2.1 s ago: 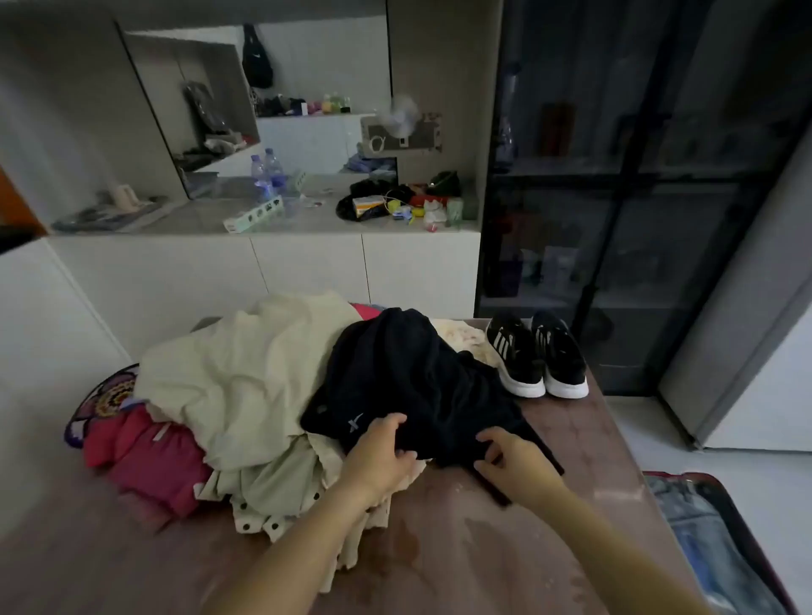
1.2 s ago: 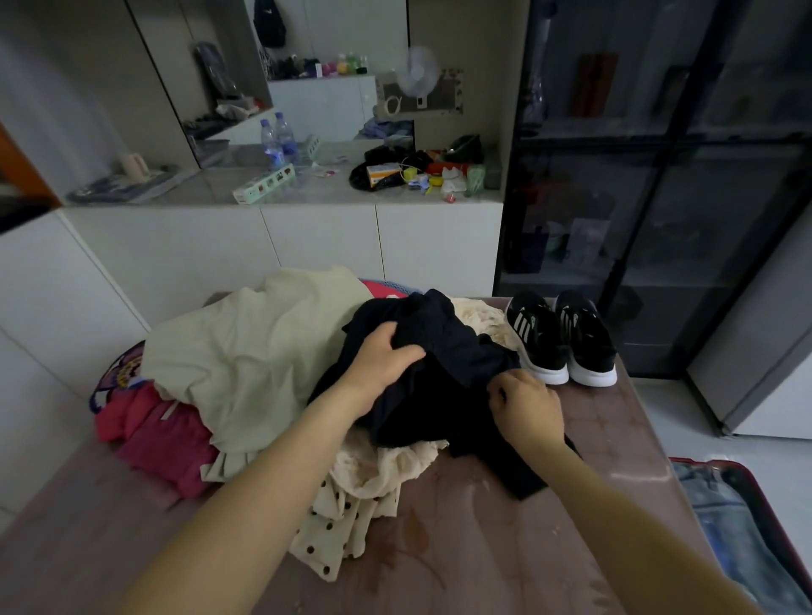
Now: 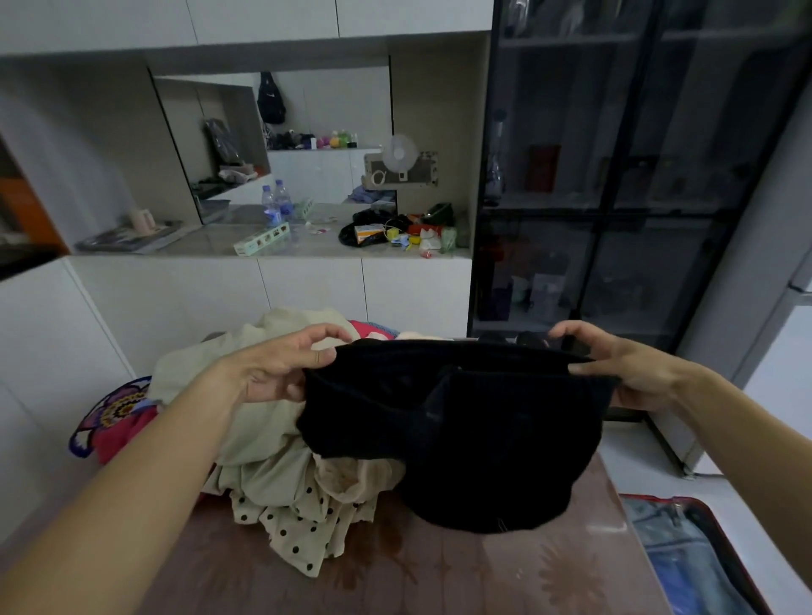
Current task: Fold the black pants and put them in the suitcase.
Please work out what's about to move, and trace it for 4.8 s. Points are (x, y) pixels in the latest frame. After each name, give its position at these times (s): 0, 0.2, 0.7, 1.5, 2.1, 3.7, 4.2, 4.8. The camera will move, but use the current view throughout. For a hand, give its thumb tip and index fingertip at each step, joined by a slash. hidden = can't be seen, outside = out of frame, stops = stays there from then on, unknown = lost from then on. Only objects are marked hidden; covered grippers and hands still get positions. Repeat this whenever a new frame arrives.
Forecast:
black pants: (469, 425) (479, 417) (477, 424) (469, 389) (469, 451) (535, 262) (371, 348) (357, 589)
left hand: (346, 356)/(353, 345) (358, 313)/(353, 327) (358, 351)/(361, 336) (457, 283)/(462, 242) (460, 344)/(452, 351) (300, 84)/(301, 93) unknown
right hand: (565, 372)/(551, 342) (589, 364)/(596, 369) (571, 407)/(565, 387) (479, 269)/(485, 260) (456, 367)/(443, 338) (720, 246)/(729, 243) (568, 426)/(577, 417) outside/(453, 599)

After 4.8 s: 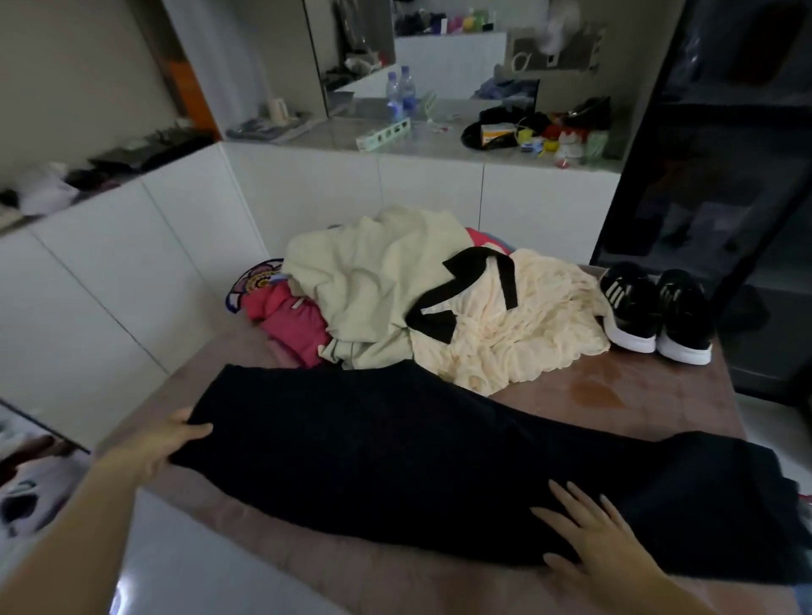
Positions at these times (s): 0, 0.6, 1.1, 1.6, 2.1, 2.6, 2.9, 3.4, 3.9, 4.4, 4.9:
black pants: (444, 469) (462, 470) (443, 449) (449, 459) (456, 470) (473, 467) (447, 464) (434, 467) (495, 489) (523, 492) (530, 488)
left hand: (219, 429)/(223, 421) (463, 456)/(467, 410) (592, 481)/(602, 443) (560, 434)/(558, 432) (625, 502)/(614, 459) (608, 445)/(610, 448) (576, 454)/(556, 451) (520, 483)/(505, 440) (603, 516)/(577, 467) (508, 491)/(481, 446) (334, 448)/(301, 445)
right hand: (541, 551)/(532, 507) (534, 542)/(531, 493) (717, 538)/(730, 500) (780, 511)/(796, 530) (799, 533)/(796, 539) (729, 470)/(737, 463) (559, 538)/(556, 507) (628, 493)/(642, 474) (728, 520)/(741, 496) (643, 520)/(653, 471) (442, 486)/(448, 445)

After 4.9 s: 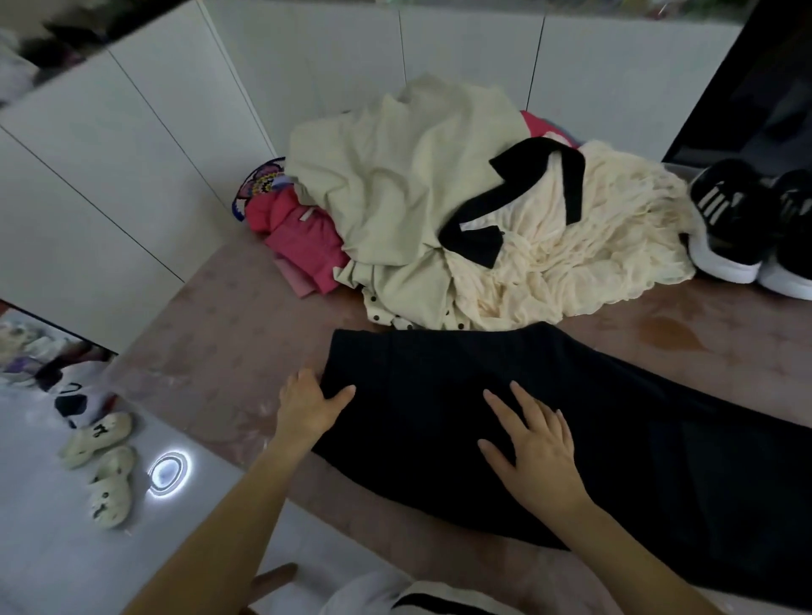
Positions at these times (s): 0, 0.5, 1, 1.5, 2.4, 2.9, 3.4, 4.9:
black pants: (584, 444) (584, 442) (678, 472) (665, 469) (612, 458) (569, 448) (556, 443) (609, 488)
left hand: (356, 385)/(320, 379) (391, 393)/(379, 345) (537, 449)/(525, 383) (569, 479)/(561, 420) (736, 449)/(693, 408) (511, 397)/(500, 371) (498, 412)/(484, 369) (535, 547)/(532, 517)
right hand: (481, 437)/(488, 391) (442, 436)/(458, 384) (572, 423)/(585, 399) (622, 483)/(605, 433) (768, 470)/(774, 446) (640, 479)/(626, 450) (598, 500)/(583, 444) (671, 599)/(630, 542)

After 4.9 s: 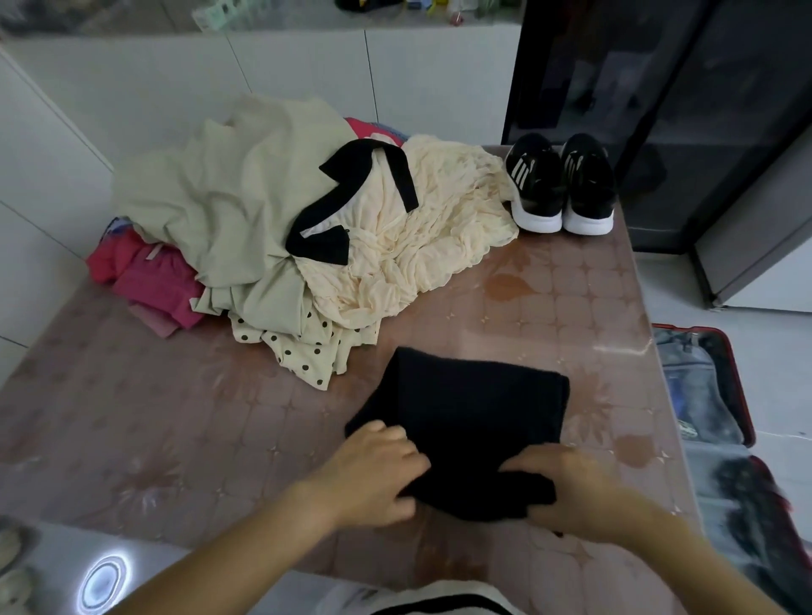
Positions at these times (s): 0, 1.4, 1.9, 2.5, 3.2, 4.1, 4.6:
black pants: (466, 429) (480, 425) (481, 427) (590, 483) outside (697, 516) (613, 467)
left hand: (412, 502)/(412, 476) (423, 383)/(395, 367) (427, 377)/(410, 375) (514, 426)/(494, 403) (790, 539)/outside (674, 511)/(664, 493) (591, 464)/(586, 453)
right hand: (521, 503)/(487, 468) (535, 414)/(560, 405) (528, 411)/(542, 414) (677, 497)/(675, 476) outside (727, 524)/(728, 505) (639, 471)/(641, 461)

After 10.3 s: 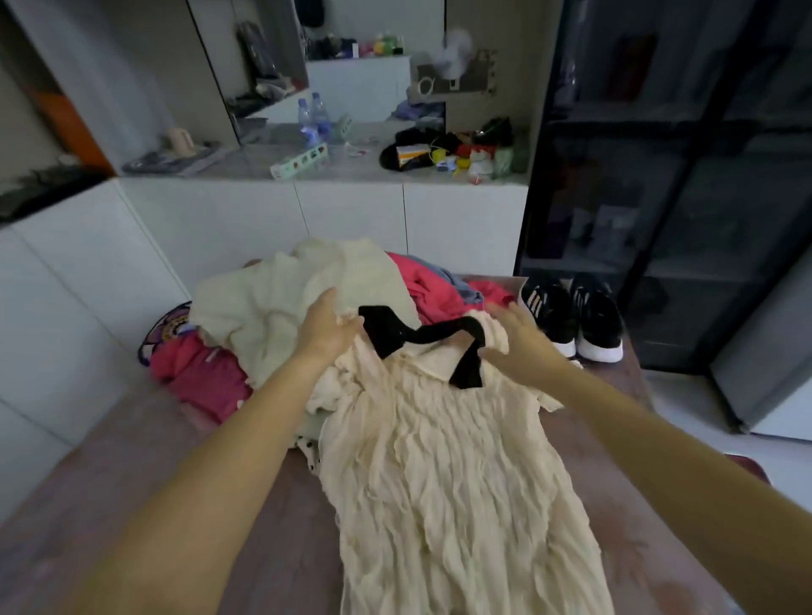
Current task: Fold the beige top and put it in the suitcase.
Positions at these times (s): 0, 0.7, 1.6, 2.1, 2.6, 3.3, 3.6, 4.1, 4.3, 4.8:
beige top with black collar: (450, 463) (460, 487) (520, 486) (524, 480) (518, 529) (522, 520) (525, 522) (532, 541) (540, 547) (548, 499)
left hand: (363, 315)/(334, 290) (395, 572)/(384, 575) (361, 451)/(374, 409) (380, 497)/(367, 489) (314, 546)/(339, 542) (399, 479)/(406, 443) (437, 449)/(440, 414) (498, 354)/(496, 342) (520, 379)/(506, 350) (486, 309)/(496, 298)
right hand: (481, 347)/(487, 301) (575, 562)/(584, 566) outside outside outside outside outside (686, 456)/(698, 449) (662, 455)/(675, 434) (709, 437)/(735, 437)

